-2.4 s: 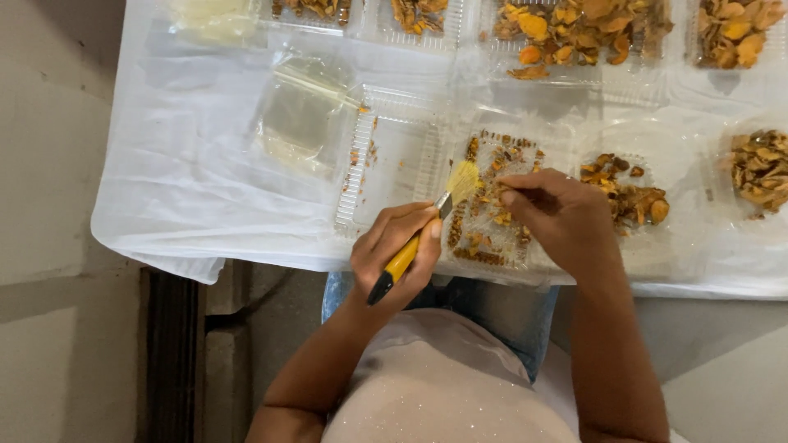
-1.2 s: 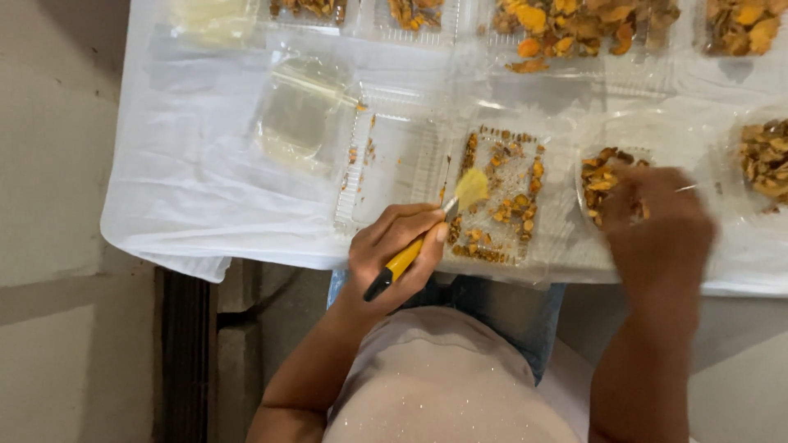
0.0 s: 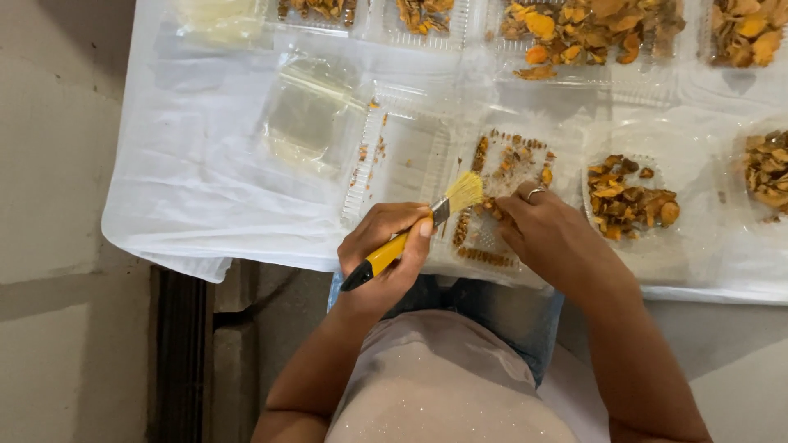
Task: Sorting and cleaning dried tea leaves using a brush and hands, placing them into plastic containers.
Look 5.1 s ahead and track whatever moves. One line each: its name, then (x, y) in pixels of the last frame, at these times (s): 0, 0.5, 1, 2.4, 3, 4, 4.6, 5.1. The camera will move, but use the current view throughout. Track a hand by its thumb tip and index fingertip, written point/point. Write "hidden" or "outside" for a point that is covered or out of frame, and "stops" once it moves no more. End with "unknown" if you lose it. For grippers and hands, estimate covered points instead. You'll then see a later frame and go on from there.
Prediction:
yellow-handled paintbrush: (414, 231) (431, 247) (448, 252) (494, 208) (398, 210) (486, 250) (449, 230) (449, 231)
small dried orange piece: hidden (511, 198) (530, 197) hidden hidden hidden hidden hidden
left hand: (427, 222)/(426, 220) (449, 237)/(448, 233) (467, 243)/(465, 238) (511, 207)/(512, 194) (412, 199)/(416, 196) (491, 244)/(491, 241) (467, 226)/(461, 215) (464, 223)/(462, 220)
right hand: (502, 229)/(501, 209) (510, 202)/(518, 189) (540, 189)/(544, 181) (533, 297)/(528, 274) (502, 172)/(505, 163) (538, 191)/(546, 180) (564, 177)/(558, 152) (548, 173)/(545, 170)

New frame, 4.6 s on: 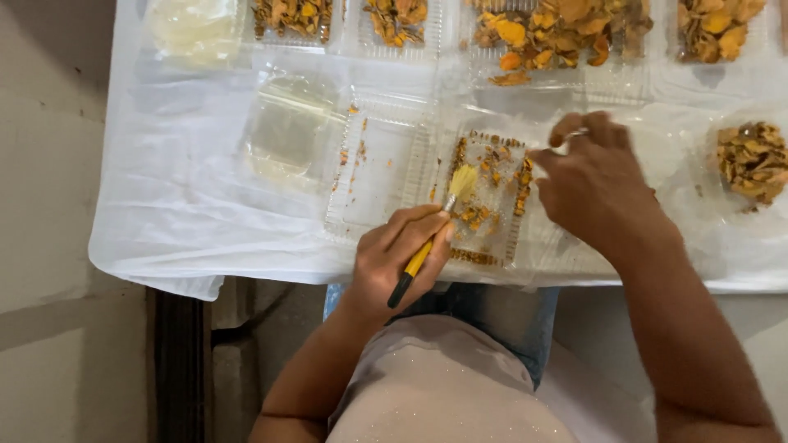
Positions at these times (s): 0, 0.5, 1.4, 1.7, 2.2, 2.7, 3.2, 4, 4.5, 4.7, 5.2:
yellow-handled paintbrush: (432, 235) (433, 237) (436, 235) (421, 229) (411, 231) (431, 260) (435, 240) (436, 238) (458, 241) (464, 248) (433, 238)
left hand: (450, 231)/(444, 220) (447, 227)/(445, 225) (451, 227)/(446, 221) (436, 222)/(429, 211) (425, 221)/(423, 217) (440, 252)/(441, 244) (450, 234)/(446, 228) (451, 229)/(447, 223) (463, 237)/(461, 232) (472, 246)/(466, 239) (445, 230)/(441, 225)
right hand: (548, 177)/(541, 152) (532, 174)/(529, 171) (594, 180)/(607, 172) (610, 199)/(609, 184) (485, 218)/(482, 211) (510, 206)/(510, 196) (620, 209)/(625, 189) (541, 184)/(540, 176) (518, 189)/(513, 173) (521, 195)/(520, 175) (573, 200)/(584, 179)

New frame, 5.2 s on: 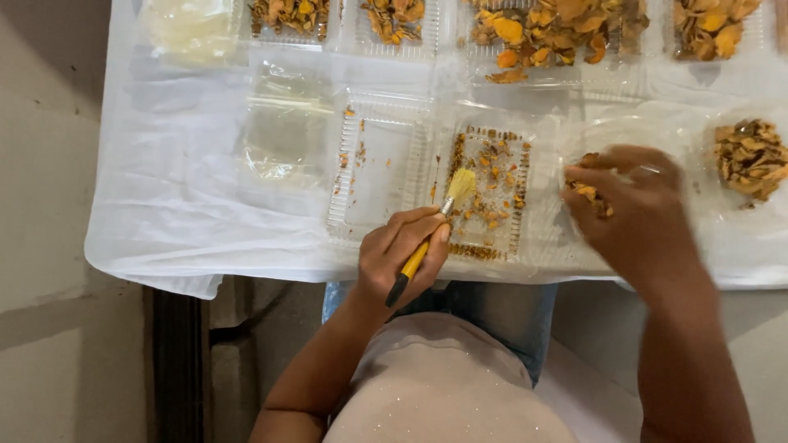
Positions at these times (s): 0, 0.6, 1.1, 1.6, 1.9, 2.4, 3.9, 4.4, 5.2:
yellow-handled paintbrush: (430, 236) (425, 238) (416, 240) (426, 237) (423, 227) (414, 226) (402, 227) (400, 236) (440, 253)
small dried orange piece: hidden hidden (506, 181) (516, 195) hidden hidden hidden hidden hidden
small dried orange piece: hidden hidden hidden hidden hidden hidden hidden (490, 202) (521, 208)
left hand: (442, 228)/(438, 223) (439, 227)/(435, 225) (432, 232)/(426, 228) (449, 231)/(439, 221) (440, 221)/(434, 215) (428, 217)/(423, 211) (409, 218)/(404, 206) (411, 228)/(411, 218) (451, 242)/(451, 241)
right hand: (568, 198)/(579, 177) (496, 184)/(497, 178) (511, 183)/(513, 169) (527, 197)/(526, 179) (586, 195)/(590, 179) (522, 229)/(539, 181) (497, 224)/(481, 223) (495, 210)/(492, 202) (534, 211)/(535, 200)

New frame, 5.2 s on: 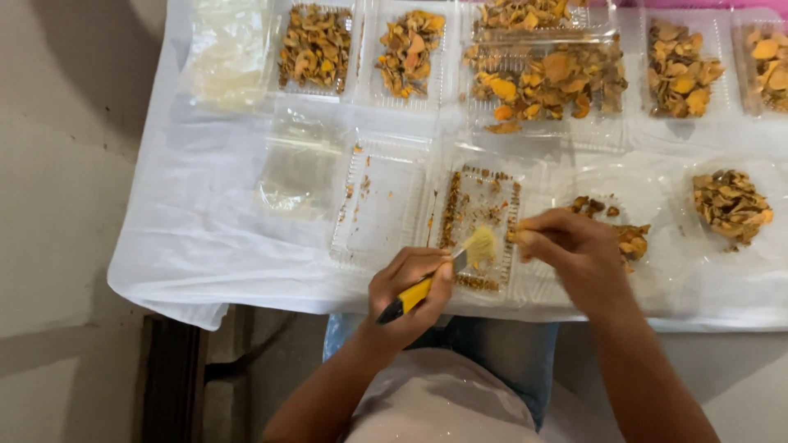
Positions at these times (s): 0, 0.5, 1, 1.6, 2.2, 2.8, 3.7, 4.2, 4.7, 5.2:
yellow-handled paintbrush: (438, 276) (411, 259) (414, 259) (411, 254) (407, 257) (440, 274) (390, 266) (369, 273) (285, 291) (269, 317)
clear clamshell container with crumbs: (430, 215) (430, 215) (430, 215) (430, 215) (430, 215) (430, 215) (430, 215) (430, 215) (390, 246) (396, 256)
left hand: (449, 266)/(448, 265) (422, 255)/(420, 245) (425, 247)/(425, 246) (422, 242)/(422, 242) (416, 245)/(416, 245) (441, 268)/(441, 265) (401, 259)/(396, 251) (375, 266)/(370, 257) (309, 277)/(287, 260) (310, 279)/(284, 290)
right hand: (527, 239)/(528, 229) (597, 230)/(604, 211) (508, 203)/(511, 209) (472, 270)/(477, 243) (467, 259)/(466, 255) (497, 227)/(495, 214) (626, 236)/(614, 215) (505, 247)/(503, 222) (464, 320)/(452, 302) (472, 326)/(455, 304)

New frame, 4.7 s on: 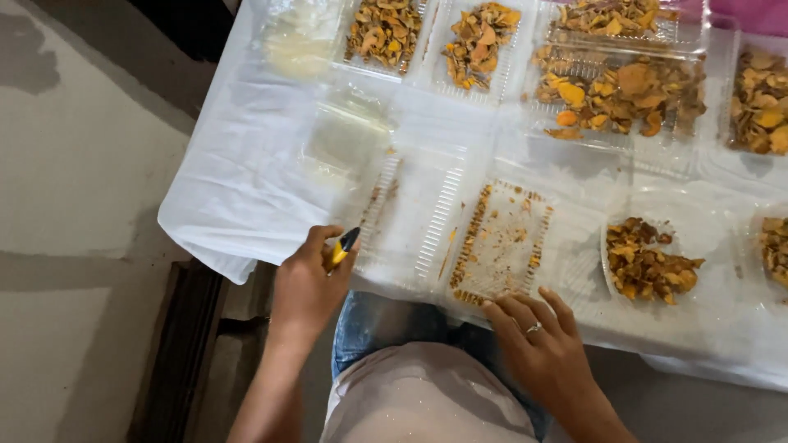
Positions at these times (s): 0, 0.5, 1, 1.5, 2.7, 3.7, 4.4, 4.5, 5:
yellow-handled paintbrush: (330, 261) (309, 284) (324, 300) (275, 295) (112, 245) (549, 20) (543, 74) (529, 98) (446, 241)
clear clamshell container with crumbs: (452, 229) (452, 240) (415, 227) (380, 199) (222, 158) (186, 88) hidden hidden hidden
clear clamshell container of dried orange slices: (613, 58) (613, 58) (613, 58) (613, 58) (613, 58) (699, 66) (731, 86) (728, 101) (634, 238)
left hand: (355, 252)/(337, 232) (353, 255)/(327, 261) (369, 282)/(350, 249) (321, 259)/(280, 230) (108, 201)/(75, 193) (564, 23)/(547, 25) (596, 50)/(581, 62) (579, 68)/(565, 80) (482, 209)/(474, 209)
right hand: (498, 323)/(490, 303) (505, 332)/(493, 306) (475, 311)/(460, 291) (438, 282)/(420, 262) (344, 254)/(343, 216) (745, 377)/outside (742, 370)/outside (742, 368)/outside (714, 362)/(754, 342)

